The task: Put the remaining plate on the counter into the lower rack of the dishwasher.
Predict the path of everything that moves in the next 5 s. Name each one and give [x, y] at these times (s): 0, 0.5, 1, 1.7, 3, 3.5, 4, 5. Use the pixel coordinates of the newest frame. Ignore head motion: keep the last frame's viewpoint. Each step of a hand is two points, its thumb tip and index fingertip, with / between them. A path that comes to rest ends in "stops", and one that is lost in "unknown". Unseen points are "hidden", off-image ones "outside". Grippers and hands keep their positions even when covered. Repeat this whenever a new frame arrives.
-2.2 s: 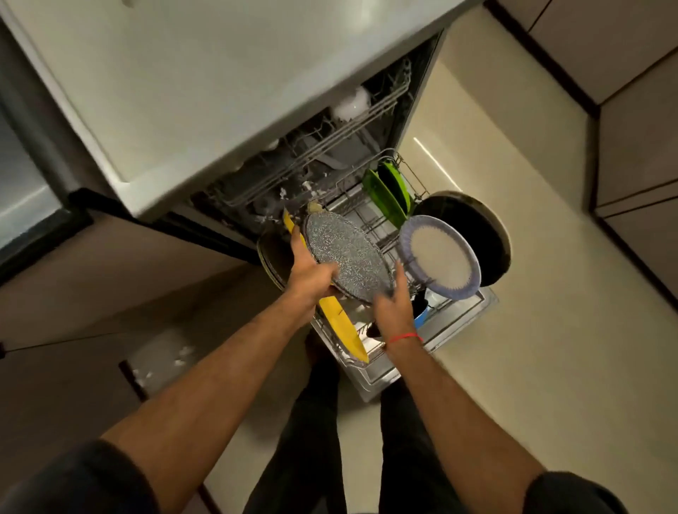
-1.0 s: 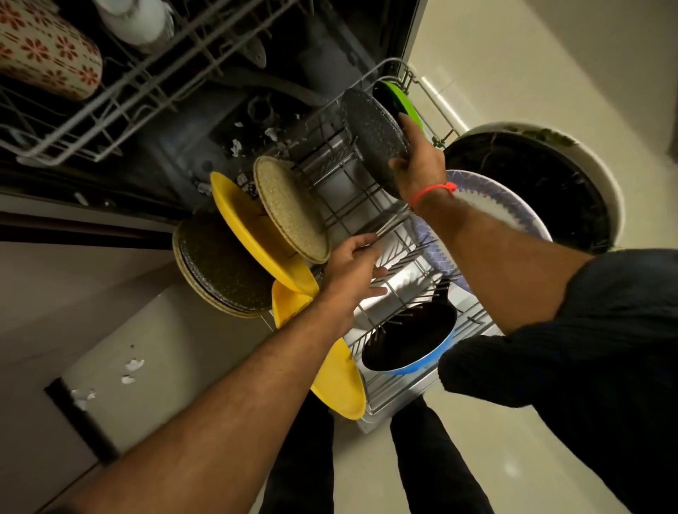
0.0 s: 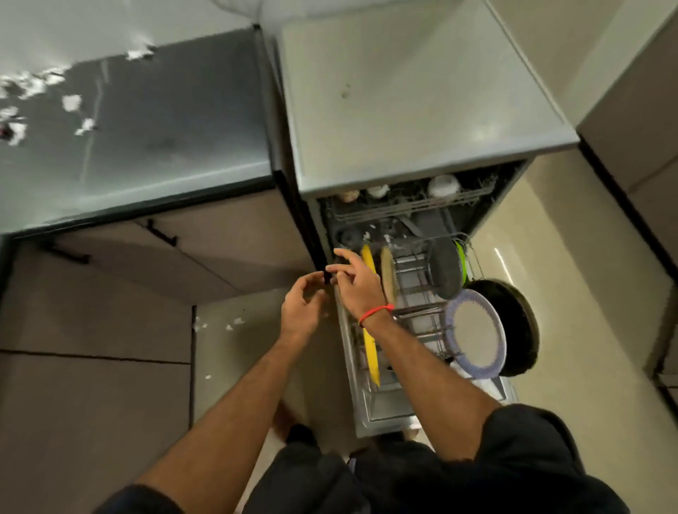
off-white round plate: hidden outside outside outside outside outside outside [141, 197]
left hand: [321, 294]/[323, 277] [67, 304]/[54, 285] outside outside outside outside outside [78, 185]/[94, 181]
right hand: [343, 275]/[335, 254] [102, 268]/[93, 241] outside outside outside outside outside [164, 218]/[187, 190]

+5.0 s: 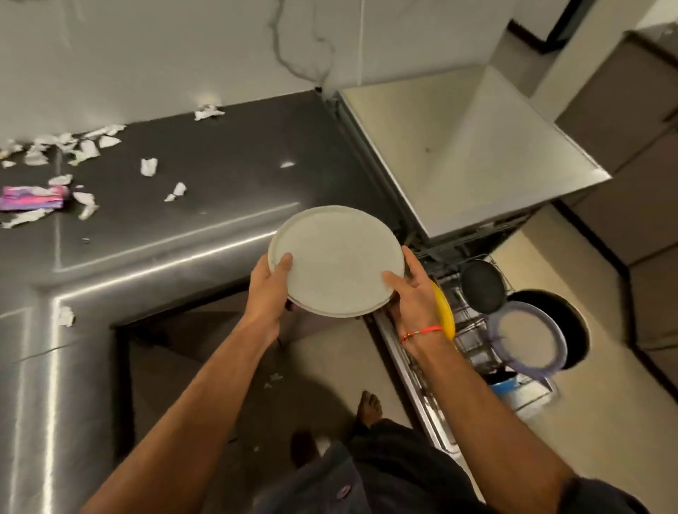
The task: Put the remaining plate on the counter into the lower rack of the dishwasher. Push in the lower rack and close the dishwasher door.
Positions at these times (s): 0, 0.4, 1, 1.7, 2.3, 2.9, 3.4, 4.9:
off-white round plate: [336, 261] [458, 310] [547, 295] [482, 287] [474, 287] [458, 268] stops
left hand: [286, 255]/[290, 249] [419, 303]/[416, 299] [522, 323]/[509, 304] [481, 321]/[479, 308] [476, 324]/[474, 311] [472, 326]/[469, 312] [495, 351]/[489, 337] [483, 408]/[481, 393]
right hand: [383, 278]/[395, 249] [504, 331]/[512, 311] [572, 314]/[572, 298] [492, 299]/[490, 284] [484, 296]/[483, 277] [507, 331]/[506, 315] [545, 369]/[538, 354] [505, 383]/[510, 372]

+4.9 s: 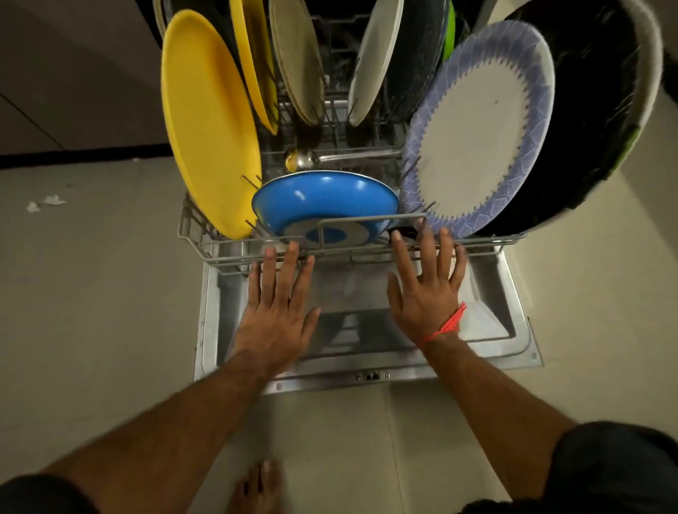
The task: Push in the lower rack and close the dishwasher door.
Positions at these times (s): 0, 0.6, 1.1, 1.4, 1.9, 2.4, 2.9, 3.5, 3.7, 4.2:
gray wire dishwasher plate rack: [347, 159] [343, 121] [335, 74] [335, 52] [329, 27] [327, 19] [322, 12] [331, 27] stops
left hand: [318, 301]/[302, 250] [313, 239]/[293, 188] [311, 172]/[291, 107] [307, 144]/[292, 79] [286, 106]/[291, 48] [286, 86]/[291, 26] [288, 84]/[290, 18] [284, 154]/[285, 110] [294, 225]/[300, 186] [312, 394]/[317, 341]
right hand: [393, 267]/[398, 228] [392, 221]/[394, 169] [374, 158]/[381, 94] [370, 135]/[375, 67] [368, 106]/[365, 38] [369, 89]/[362, 21] [374, 80]/[359, 13] [368, 172]/[363, 134] [371, 220]/[359, 190] [409, 391]/[394, 347]

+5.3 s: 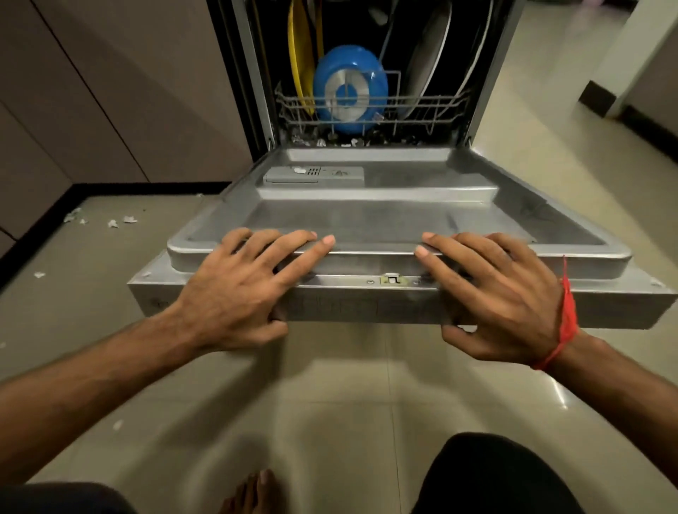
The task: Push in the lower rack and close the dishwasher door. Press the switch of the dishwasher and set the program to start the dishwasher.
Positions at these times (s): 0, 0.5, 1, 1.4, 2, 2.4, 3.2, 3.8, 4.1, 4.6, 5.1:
silver dishwasher door: [381, 217] [385, 119] [377, 51] [376, 32] [376, 25] [372, 25] [370, 6] outside stops
left hand: [282, 313]/[323, 232] [261, 82]/outside outside outside outside outside outside outside outside outside outside
right hand: [444, 306]/[429, 240] [498, 70]/outside outside outside outside outside outside outside outside outside outside

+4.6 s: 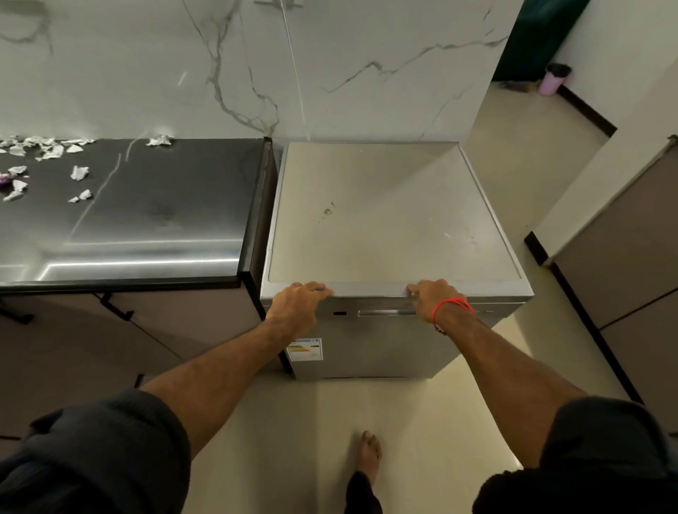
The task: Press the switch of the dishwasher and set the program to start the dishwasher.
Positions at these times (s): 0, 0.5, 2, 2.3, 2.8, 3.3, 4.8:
left hand: [308, 308]/[331, 287] [302, 211]/[307, 200] [248, 35]/outside [262, 83]/[260, 50] [293, 253]/[293, 226] [273, 316]/[287, 280] [292, 314]/[286, 287]
right hand: [420, 302]/[407, 297] [353, 189]/[348, 188] [281, 28]/[280, 6] [299, 72]/[296, 49] [345, 215]/[339, 198] [363, 309]/[349, 284] [346, 321]/[348, 285]

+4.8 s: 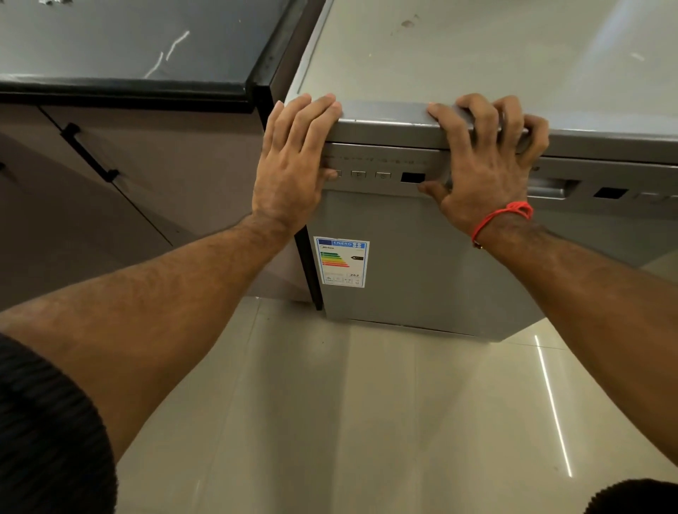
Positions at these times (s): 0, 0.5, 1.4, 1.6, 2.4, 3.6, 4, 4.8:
left hand: [334, 170]/[328, 107] [337, 174]/[328, 106] [362, 171]/[328, 108] [363, 169]/[328, 109] [364, 171]/[331, 109] [364, 169]/[328, 109] [364, 169]/[328, 109] [377, 186]/[344, 107]
right hand: [423, 193]/[443, 108] [424, 192]/[444, 108] [436, 189]/[444, 106] [436, 189]/[444, 105] [437, 188]/[447, 106] [434, 188]/[442, 106] [435, 190]/[443, 108] [533, 214]/[523, 139]

